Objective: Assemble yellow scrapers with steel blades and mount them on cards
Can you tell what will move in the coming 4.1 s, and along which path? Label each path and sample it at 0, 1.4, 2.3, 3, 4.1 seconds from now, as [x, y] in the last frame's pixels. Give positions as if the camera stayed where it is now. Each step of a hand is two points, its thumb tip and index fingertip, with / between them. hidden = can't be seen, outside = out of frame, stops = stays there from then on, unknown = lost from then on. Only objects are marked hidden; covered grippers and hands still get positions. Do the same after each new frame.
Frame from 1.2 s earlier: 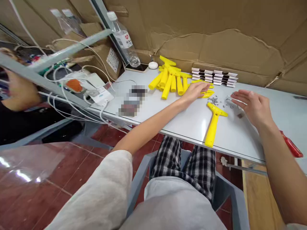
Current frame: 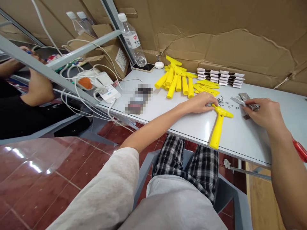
yellow scraper handle: [219, 125] [225, 127] [225, 127] [224, 126] [220, 125]
steel scraper blade: [238, 102] [238, 102] [239, 101] [225, 104] [222, 106]
left hand: [213, 107]/[217, 108] [214, 109]/[219, 105] [214, 108]/[219, 106] [218, 105]/[218, 99] [216, 105]/[215, 101]
right hand: [245, 108]/[244, 103] [246, 107]/[245, 101] [245, 105]/[245, 100] [229, 107]/[233, 106] [229, 106]/[231, 108]

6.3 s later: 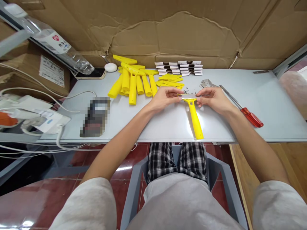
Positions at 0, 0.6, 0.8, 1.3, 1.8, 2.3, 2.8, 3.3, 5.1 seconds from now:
yellow scraper handle: [194, 115] [191, 118] [191, 118] [188, 119] [187, 119] [188, 120] stops
left hand: [183, 101]/[183, 94] [181, 99]/[179, 95] [181, 98]/[179, 92] [181, 98]/[179, 93] [179, 97]/[177, 93] [181, 97]/[178, 92] [182, 101]/[179, 94] [179, 100]/[180, 96] [182, 80]/[184, 75]

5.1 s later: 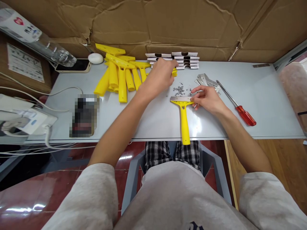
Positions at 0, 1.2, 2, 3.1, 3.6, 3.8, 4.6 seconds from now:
steel scraper blade: [181, 99] [188, 102] hidden [184, 97] [185, 97] [185, 98] hidden
yellow blade clamp plate: [174, 73] [178, 100] [185, 101] [182, 100] [184, 101] stops
left hand: [176, 75]/[179, 69] [176, 102]/[178, 101] [178, 105]/[184, 103] [171, 99]/[175, 98] [177, 107]/[180, 99] [177, 105]/[179, 102] [176, 104]/[177, 105]
right hand: [186, 101]/[191, 94] [185, 100]/[190, 98] [185, 100]/[191, 98] [186, 103]/[191, 98] [185, 104]/[191, 97] [185, 105]/[190, 97] [187, 106]/[186, 101]

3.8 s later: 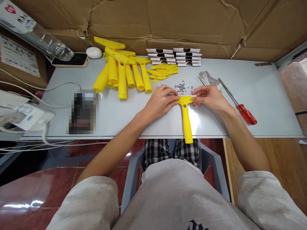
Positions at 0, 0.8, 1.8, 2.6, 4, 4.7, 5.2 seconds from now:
left hand: [178, 102]/[180, 100] [177, 101]/[178, 102] [177, 101]/[178, 100] [175, 99]/[176, 99] [160, 86]/[164, 84] [166, 95]/[171, 92] [166, 94]/[170, 88]
right hand: [187, 103]/[192, 95] [188, 103]/[187, 99] [190, 104]/[186, 101] [191, 102]/[187, 100] [213, 84]/[206, 82] [211, 84]/[205, 83] [205, 91]/[196, 85]

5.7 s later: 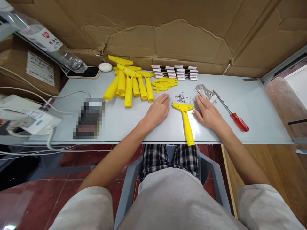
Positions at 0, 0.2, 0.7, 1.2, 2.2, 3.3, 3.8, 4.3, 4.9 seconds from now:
left hand: [168, 105]/[172, 99] [170, 105]/[173, 97] [170, 107]/[173, 99] [165, 102]/[169, 102] [177, 105]/[179, 107] [173, 105]/[176, 105] [173, 107]/[178, 103] [173, 107]/[176, 106] [172, 107]/[175, 104]
right hand: [194, 111]/[194, 99] [193, 111]/[195, 98] [193, 112]/[194, 99] [194, 95]/[190, 90] [188, 99]/[183, 100] [186, 106]/[177, 109] [198, 102]/[190, 101] [193, 109]/[190, 109] [195, 108]/[191, 107]

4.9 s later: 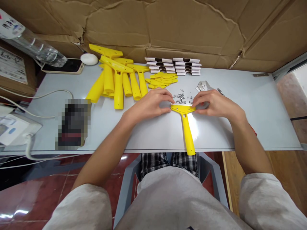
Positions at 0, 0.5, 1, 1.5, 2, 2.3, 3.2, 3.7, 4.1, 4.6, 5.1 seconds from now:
yellow scraper handle: [187, 127] [187, 126] [186, 126] [185, 119] [184, 120] [187, 114] [186, 117] [185, 116] [173, 115] [168, 115] [166, 115]
steel scraper blade: [183, 105] [183, 104] [183, 104] [183, 105] [189, 106] [189, 105] [192, 111] [189, 110] [186, 104] [180, 93] [177, 94]
yellow blade clamp plate: [183, 109] [183, 108] [183, 108] [183, 108] [188, 109] [188, 109] [190, 113] [187, 113] [179, 105] hidden hidden
left hand: [170, 109]/[174, 105] [168, 106]/[173, 103] [170, 103]/[171, 100] [195, 138]/[188, 138] [188, 132]/[182, 130] [185, 123]/[182, 108] [180, 123]/[184, 108] [177, 122]/[181, 107] [175, 119]/[181, 108] [178, 120]/[173, 114] [176, 121]/[172, 115]
right hand: [197, 110]/[192, 109] [203, 101]/[197, 101] [201, 102]/[200, 103] [201, 101]/[201, 104] [199, 102]/[200, 104] [199, 103]/[199, 102] [201, 103]/[200, 105] [200, 103]/[199, 105] [201, 103]/[200, 105] [196, 100]/[194, 102] [191, 106]/[189, 108]

